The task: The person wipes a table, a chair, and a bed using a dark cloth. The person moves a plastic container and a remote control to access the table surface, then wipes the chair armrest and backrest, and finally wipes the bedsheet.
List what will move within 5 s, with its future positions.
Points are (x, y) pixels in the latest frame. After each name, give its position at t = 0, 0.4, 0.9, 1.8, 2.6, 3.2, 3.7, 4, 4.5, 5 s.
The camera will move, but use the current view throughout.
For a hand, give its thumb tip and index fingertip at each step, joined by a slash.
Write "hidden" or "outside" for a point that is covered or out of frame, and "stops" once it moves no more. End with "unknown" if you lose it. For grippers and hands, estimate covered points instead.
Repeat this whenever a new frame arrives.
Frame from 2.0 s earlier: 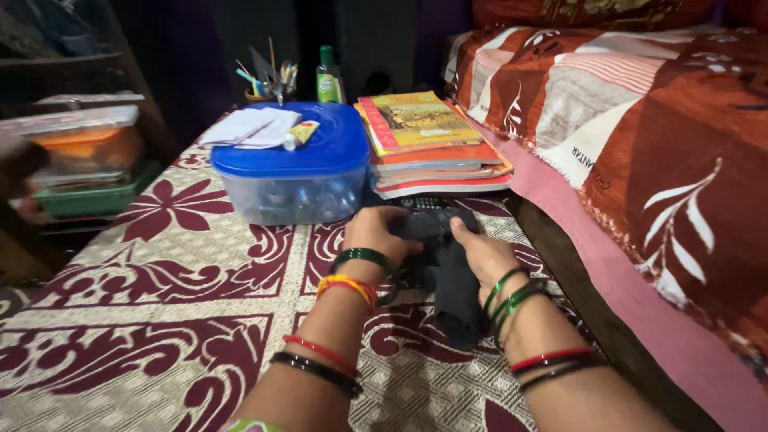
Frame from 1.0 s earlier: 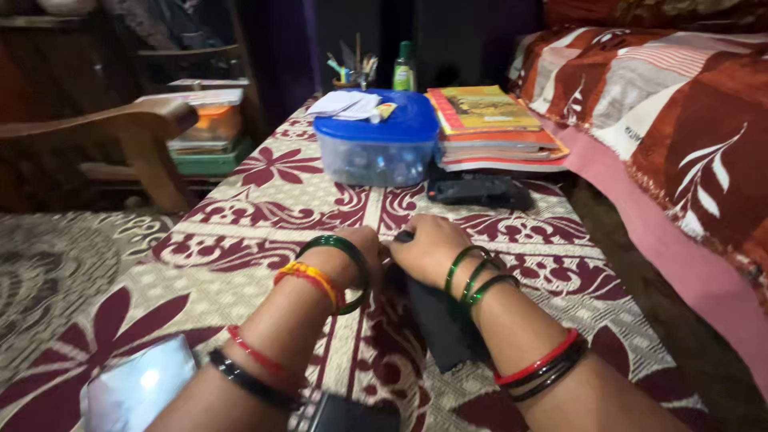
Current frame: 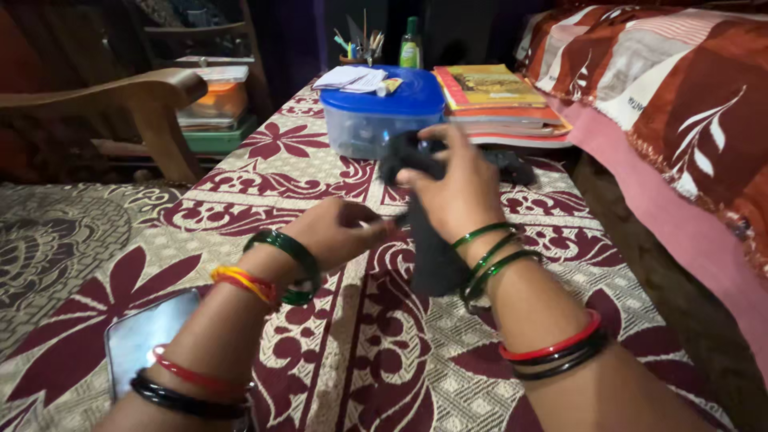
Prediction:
dark cloth: (430, 240) (431, 257) (434, 272) (421, 275) (407, 249) (405, 277) (415, 269) (419, 269) (418, 272) (338, 203)
black remote with orange and white buttons: (400, 221) (385, 246) (382, 255) (376, 254) (360, 242) (356, 238) (372, 240) (386, 246) (386, 245) (350, 245)
left hand: (389, 229)/(380, 232) (378, 203)/(403, 214) (365, 209)/(392, 213) (356, 203)/(385, 214) (344, 211)/(371, 213) (326, 194)/(361, 202) (353, 193)/(384, 212) (368, 202)/(396, 215) (372, 201)/(398, 218) (329, 195)/(354, 196)
right hand: (401, 179)/(429, 137) (396, 207)/(393, 187) (396, 220)/(393, 205) (380, 243)/(372, 228) (378, 233)/(364, 209) (368, 233)/(356, 214) (389, 219)/(382, 198) (394, 208)/(384, 179) (406, 212)/(387, 176) (386, 246)/(342, 211)

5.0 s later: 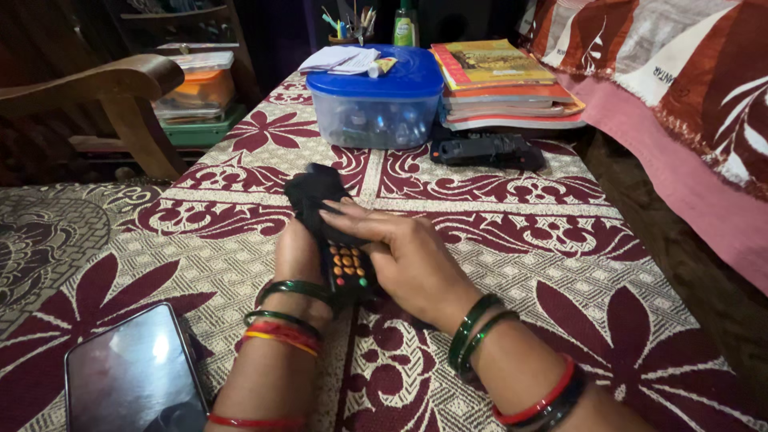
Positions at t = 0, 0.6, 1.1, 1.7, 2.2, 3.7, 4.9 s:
dark cloth: (324, 206) (405, 302) (405, 300) (329, 213) (403, 303) (559, 182) (463, 198)
black remote with orange and white buttons: (342, 250) (319, 237) (301, 225) (355, 261) (360, 252) (493, 180) (500, 182)
left hand: (315, 194)/(344, 195) (280, 204)/(311, 201) (265, 212)/(299, 208) (320, 207)/(346, 200) (336, 208)/(363, 209) (470, 178)/(455, 184) (374, 199)/(363, 200)
right hand: (382, 254)/(329, 215) (384, 260)/(339, 245) (385, 267)/(339, 256) (383, 255)/(342, 227) (381, 234)/(345, 196) (568, 147)/(560, 130) (437, 218)/(435, 197)

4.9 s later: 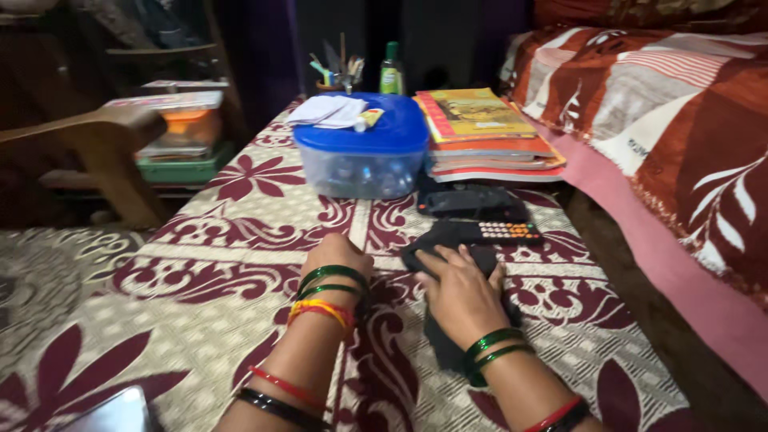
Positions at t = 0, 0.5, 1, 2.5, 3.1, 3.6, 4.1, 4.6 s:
dark cloth: (450, 258) (262, 431) outside (363, 305) (310, 242) (328, 225) (374, 269) (394, 251)
smartphone: (110, 416) outside outside (350, 300) hidden hidden hidden (395, 308)
left hand: (360, 257)/(350, 257) (167, 427)/(135, 375) outside/(52, 392) (343, 260)/(324, 250) (303, 265)/(350, 250) (314, 254)/(357, 246) (344, 251)/(381, 252) (366, 228)/(406, 234)
right hand: (423, 278)/(422, 255) (248, 378)/(223, 361) outside/(169, 413) (345, 251)/(348, 222) (302, 286)/(305, 245) (313, 260)/(316, 223) (358, 241)/(361, 208) (394, 217)/(402, 188)

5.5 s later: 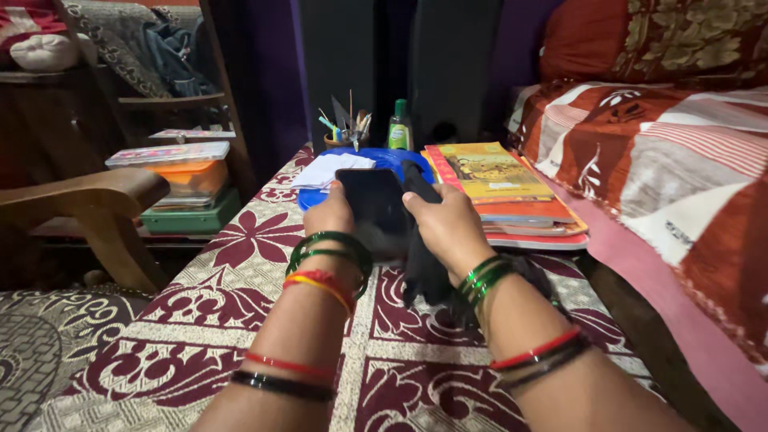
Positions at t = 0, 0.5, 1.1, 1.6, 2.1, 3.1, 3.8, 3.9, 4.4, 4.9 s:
dark cloth: (426, 258) (403, 231) (421, 209) (410, 326) (364, 337) (344, 329) (255, 312) (267, 299) (178, 320) (132, 347)
smartphone: (374, 214) (372, 182) (377, 172) (392, 178) stops
left hand: (336, 179)/(332, 212) (384, 185)/(344, 163) (396, 193)/(369, 177) (377, 267)/(360, 222) (328, 367)/(306, 323) (231, 367)/(216, 337) (161, 378)/(148, 336) (157, 376)/(143, 337) (117, 375)/(107, 348) (88, 390)/(90, 362)
right hand: (410, 197)/(418, 197) (395, 179)/(402, 183) (426, 164)/(410, 144) (391, 271)/(388, 244) (372, 378)/(373, 332) (327, 355)/(339, 331) (253, 322)/(260, 299) (257, 328)/(256, 306) (187, 349)/(163, 326) (161, 376)/(125, 354)

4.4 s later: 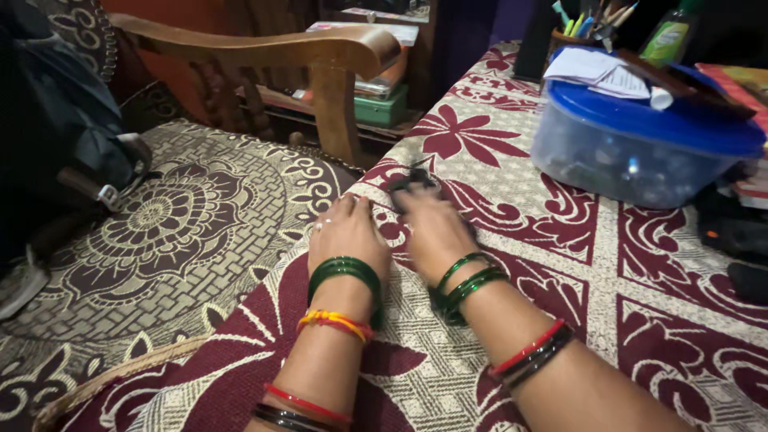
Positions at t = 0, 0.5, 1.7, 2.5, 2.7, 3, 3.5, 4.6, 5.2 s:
dark cloth: (416, 190) (380, 202) (288, 293) (661, 359) outside (752, 345) outside outside outside
left hand: (367, 223)/(356, 198) (340, 228)/(338, 207) (238, 288)/(229, 313) (542, 345)/(533, 276) (579, 352)/(555, 300) (680, 407)/(683, 311) outside outside outside/(757, 311)
right hand: (422, 219)/(399, 192) (402, 236)/(371, 207) (361, 368)/(309, 312) (727, 428)/(649, 342) outside outside/(750, 363) outside outside outside

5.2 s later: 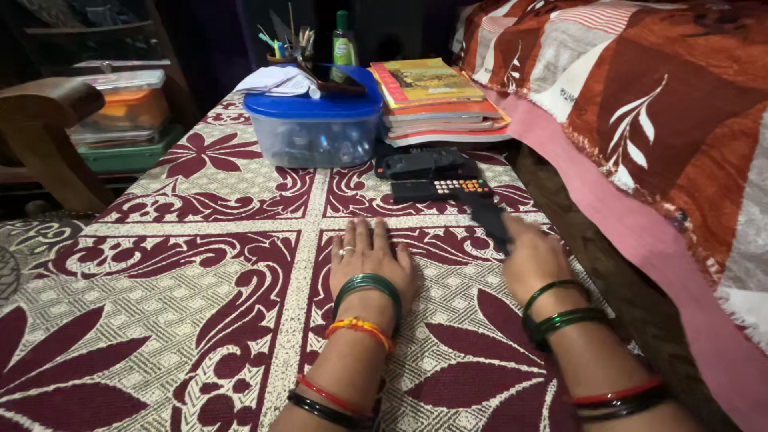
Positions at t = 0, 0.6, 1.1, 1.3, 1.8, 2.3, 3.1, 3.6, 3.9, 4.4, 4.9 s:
dark cloth: (492, 222) (368, 246) (318, 264) (359, 222) (350, 240) (321, 265) (388, 214) (349, 241) (327, 254) (321, 258) (300, 259)
left hand: (399, 243)/(371, 215) (304, 258)/(279, 229) (283, 267)/(262, 237) (279, 269)/(259, 239) (275, 269)/(256, 241) (268, 294)/(259, 248) (258, 281)/(233, 251) (318, 340)/(325, 313) (301, 374)/(314, 344) (297, 319)/(296, 304) (286, 304)/(282, 300)
right hand: (514, 253)/(498, 215) (389, 280)/(350, 249) (362, 307)/(308, 272) (396, 262)/(364, 224) (379, 281)/(348, 244) (346, 312)/(303, 285) (400, 270)/(377, 220) (387, 283)/(353, 250) (361, 295)/(328, 261) (361, 295)/(321, 261) (361, 289)/(319, 249)

